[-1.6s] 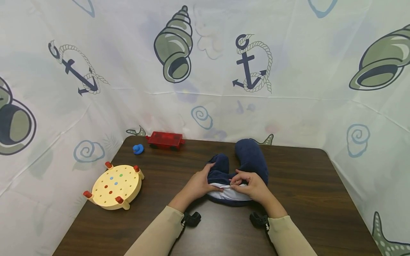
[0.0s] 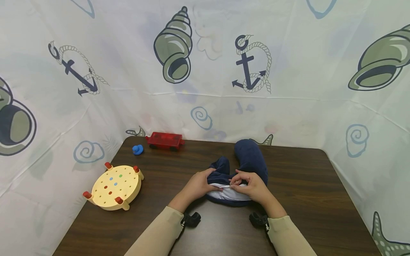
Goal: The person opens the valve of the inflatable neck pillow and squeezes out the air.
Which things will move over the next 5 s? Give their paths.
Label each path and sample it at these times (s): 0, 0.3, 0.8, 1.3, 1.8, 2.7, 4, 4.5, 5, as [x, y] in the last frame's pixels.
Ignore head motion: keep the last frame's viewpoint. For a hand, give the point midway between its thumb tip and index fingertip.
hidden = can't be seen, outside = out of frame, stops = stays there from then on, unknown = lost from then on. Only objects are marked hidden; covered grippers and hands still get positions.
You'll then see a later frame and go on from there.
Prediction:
left hand: [214, 179] [214, 180] [214, 180] [215, 181] [216, 183] [215, 186] [214, 187] [214, 188] [214, 184]

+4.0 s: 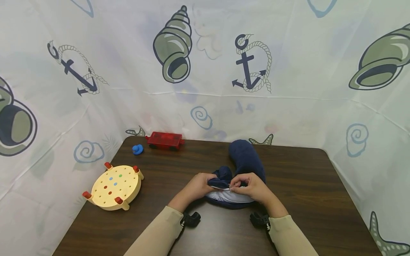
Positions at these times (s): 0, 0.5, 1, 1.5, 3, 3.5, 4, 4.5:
left hand: [214, 187] [214, 188] [214, 184] [213, 176] [224, 177] [224, 179] [220, 184] [220, 181]

